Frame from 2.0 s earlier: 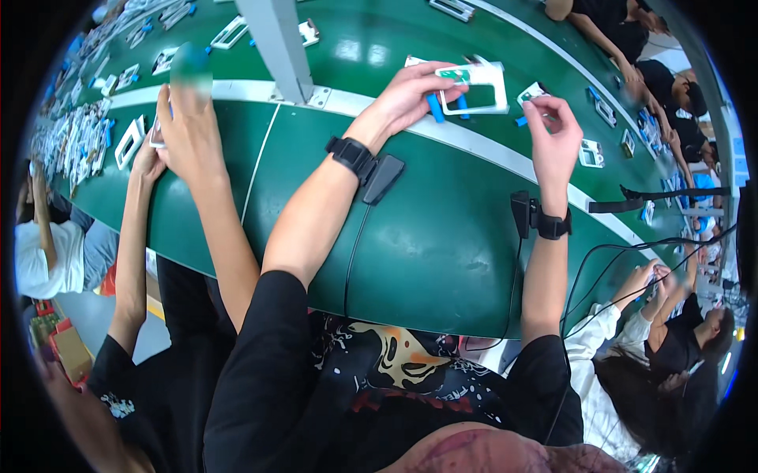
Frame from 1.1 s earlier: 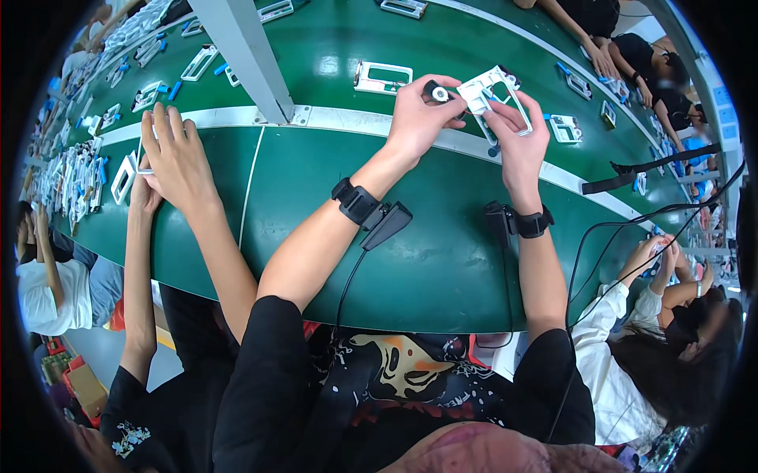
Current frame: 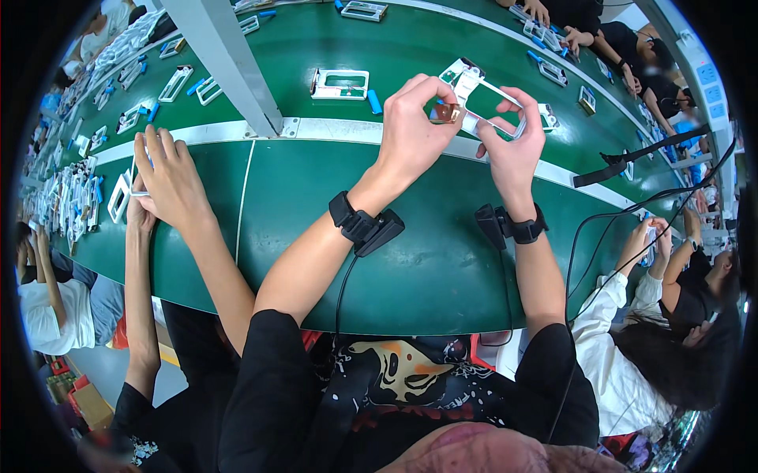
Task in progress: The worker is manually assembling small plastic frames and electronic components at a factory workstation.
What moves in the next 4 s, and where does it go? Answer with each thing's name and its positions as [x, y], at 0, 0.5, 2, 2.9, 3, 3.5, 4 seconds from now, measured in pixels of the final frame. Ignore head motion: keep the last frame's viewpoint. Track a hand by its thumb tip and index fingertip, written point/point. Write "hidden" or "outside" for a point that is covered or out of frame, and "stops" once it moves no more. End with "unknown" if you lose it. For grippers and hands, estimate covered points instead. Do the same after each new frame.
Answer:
left hand: [457, 111]/[451, 104] [454, 106]/[447, 92] [454, 99]/[445, 73] [457, 102]/[464, 72] [458, 102]/[465, 73] [449, 96]/[455, 75] [450, 110]/[451, 91]

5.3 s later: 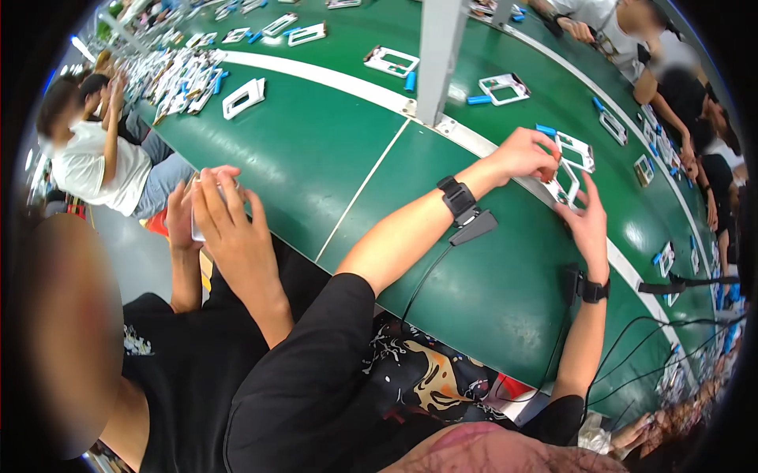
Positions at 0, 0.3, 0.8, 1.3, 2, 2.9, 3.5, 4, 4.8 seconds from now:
white plastic frame with wired blue battery: [563, 183] [568, 186] [579, 199] [593, 198] [585, 187] stops
left hand: [555, 169]/[559, 160] [543, 164]/[544, 155] [543, 182]/[545, 166] [535, 180]/[538, 168] [531, 182]/[535, 173] [529, 191]/[537, 189] [530, 186]/[535, 182] [528, 189]/[534, 185] [533, 192]/[540, 190]
right hand: [564, 205]/[587, 173] [560, 208]/[584, 171] [573, 217]/[585, 187] [580, 211]/[595, 197] [609, 213]/[612, 207] [618, 220]/[620, 219] [615, 220]/[616, 220] [603, 226]/[604, 224] [623, 332]/[640, 334]

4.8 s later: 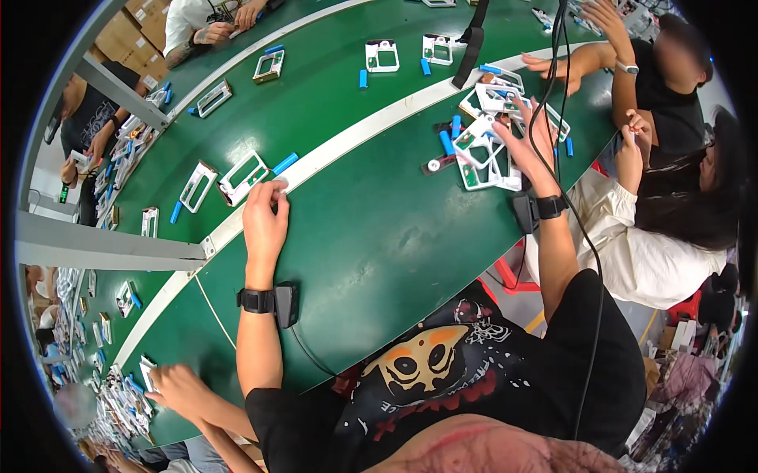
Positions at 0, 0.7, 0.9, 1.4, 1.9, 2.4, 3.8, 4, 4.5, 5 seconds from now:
white plastic frame with wired blue battery: hidden [448, 117] [417, 133] [373, 164] [363, 172] [359, 166] [364, 117] [372, 109] [376, 121] [378, 120]
white plastic frame with wired blue battery: hidden [503, 134] [487, 142] [426, 148] stops
white plastic frame with wired blue battery: hidden hidden [421, 198] [393, 226] [407, 219] stops
white plastic frame with wired blue battery: [480, 169] [437, 193] [405, 212] [379, 244] [400, 244] stops
left hand: [279, 195]/[280, 186] [451, 140]/[446, 114] [434, 171]/[432, 141] [395, 208]/[391, 168] [362, 187]/[351, 149] [358, 168]/[355, 160] [348, 140]/[348, 134] [350, 142]/[349, 133] [340, 150]/[322, 138] [336, 141]/[297, 120]
right hand: [500, 125]/[517, 102] [439, 179]/[451, 138] [435, 203]/[431, 165] [467, 196]/[461, 167] [436, 154]/[415, 123] [364, 127]/[346, 107] [370, 130]/[356, 82] [373, 123]/[366, 71] [377, 142]/[375, 88] [383, 143]/[383, 84]

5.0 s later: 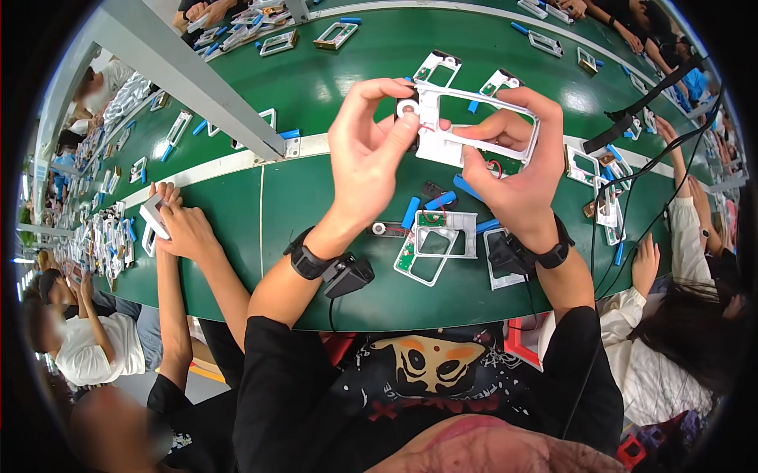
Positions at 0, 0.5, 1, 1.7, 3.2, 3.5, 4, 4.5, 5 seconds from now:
white plastic frame with wired blue battery: [474, 124] [475, 130] [479, 127] [475, 124] [494, 90] [470, 98] stops
white plastic frame with wired blue battery: [505, 178] [505, 178] [505, 178] [505, 178] [505, 178] [505, 178] [497, 182] [446, 138] [420, 86]
left hand: [420, 120]/[392, 79] [411, 120]/[389, 79] [417, 129]/[408, 81] [417, 120]/[415, 83] [407, 239]/[427, 194] [403, 237]/[418, 197] [408, 196]/[417, 157] [446, 153]/[432, 113] [431, 110]/[402, 74]
right hand: [466, 150]/[498, 91] [459, 151]/[500, 100] [458, 148]/[502, 100] [460, 149]/[495, 95] [506, 106]/[514, 72] [487, 165]/[478, 124] [501, 179]/[499, 152] [450, 127]/[446, 106] [432, 116]/[444, 106]

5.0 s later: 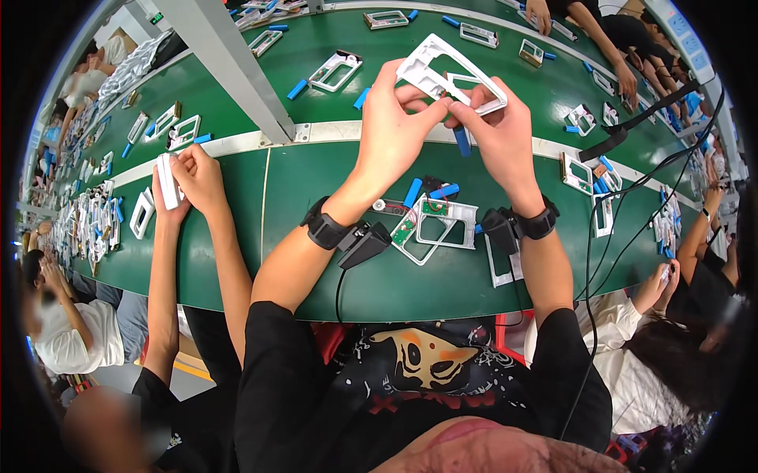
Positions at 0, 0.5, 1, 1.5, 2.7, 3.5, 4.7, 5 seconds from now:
white plastic frame with wired blue battery: [450, 77] [469, 83] [483, 102] [484, 102] [496, 100] [471, 98] stops
left hand: [451, 103]/[424, 65] [440, 106]/[436, 96] [454, 118]/[445, 111] [439, 103]/[429, 82] [448, 111]/[440, 89] [441, 100]/[431, 81] [437, 114]/[428, 108] [442, 112]/[432, 106]
right hand: [452, 109]/[463, 101] [473, 96]/[491, 67] [473, 116]/[501, 68] [476, 118]/[507, 71] [491, 114]/[519, 70] [478, 117]/[503, 70] [485, 121]/[507, 81] [488, 120]/[511, 77]

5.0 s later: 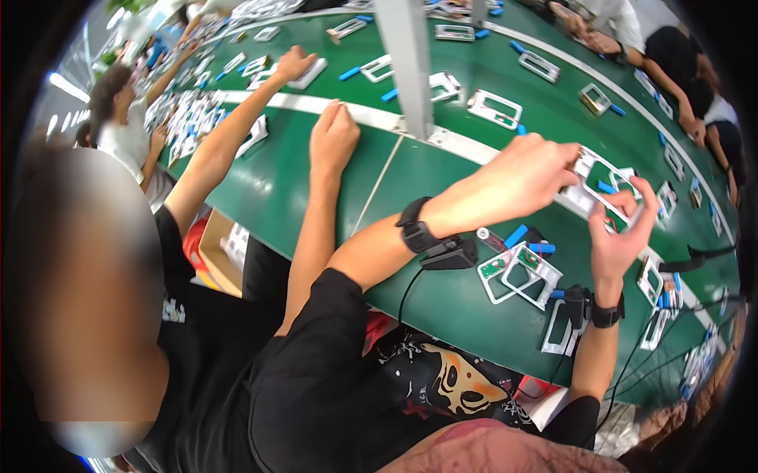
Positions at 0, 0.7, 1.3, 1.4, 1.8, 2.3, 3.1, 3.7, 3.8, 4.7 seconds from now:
white plastic frame with wired blue battery: [602, 187] [640, 213] [636, 217] [631, 217] [624, 216] [555, 131] [503, 113] [505, 119] stops
white plastic frame with wired blue battery: [531, 276] [531, 276] [531, 276] [531, 276] [531, 276] [531, 276] [531, 276] [531, 276] [531, 276] [552, 247]
left hand: [571, 181]/[565, 172] [560, 174]/[560, 169] [558, 166]/[558, 161] [559, 163]/[558, 161] [558, 162]/[555, 158] [514, 117]/[512, 115] [489, 126]/[465, 115] [508, 157]/[509, 121] [514, 190]/[525, 153] [531, 233]/[549, 213]
right hand: [601, 202]/[632, 174] [587, 203]/[621, 175] [577, 203]/[613, 171] [578, 202]/[611, 170] [578, 197]/[609, 164] [607, 192]/[623, 155] [651, 195]/[654, 172] [647, 204]/[650, 178] [641, 206]/[643, 179] [566, 253]/[567, 221]

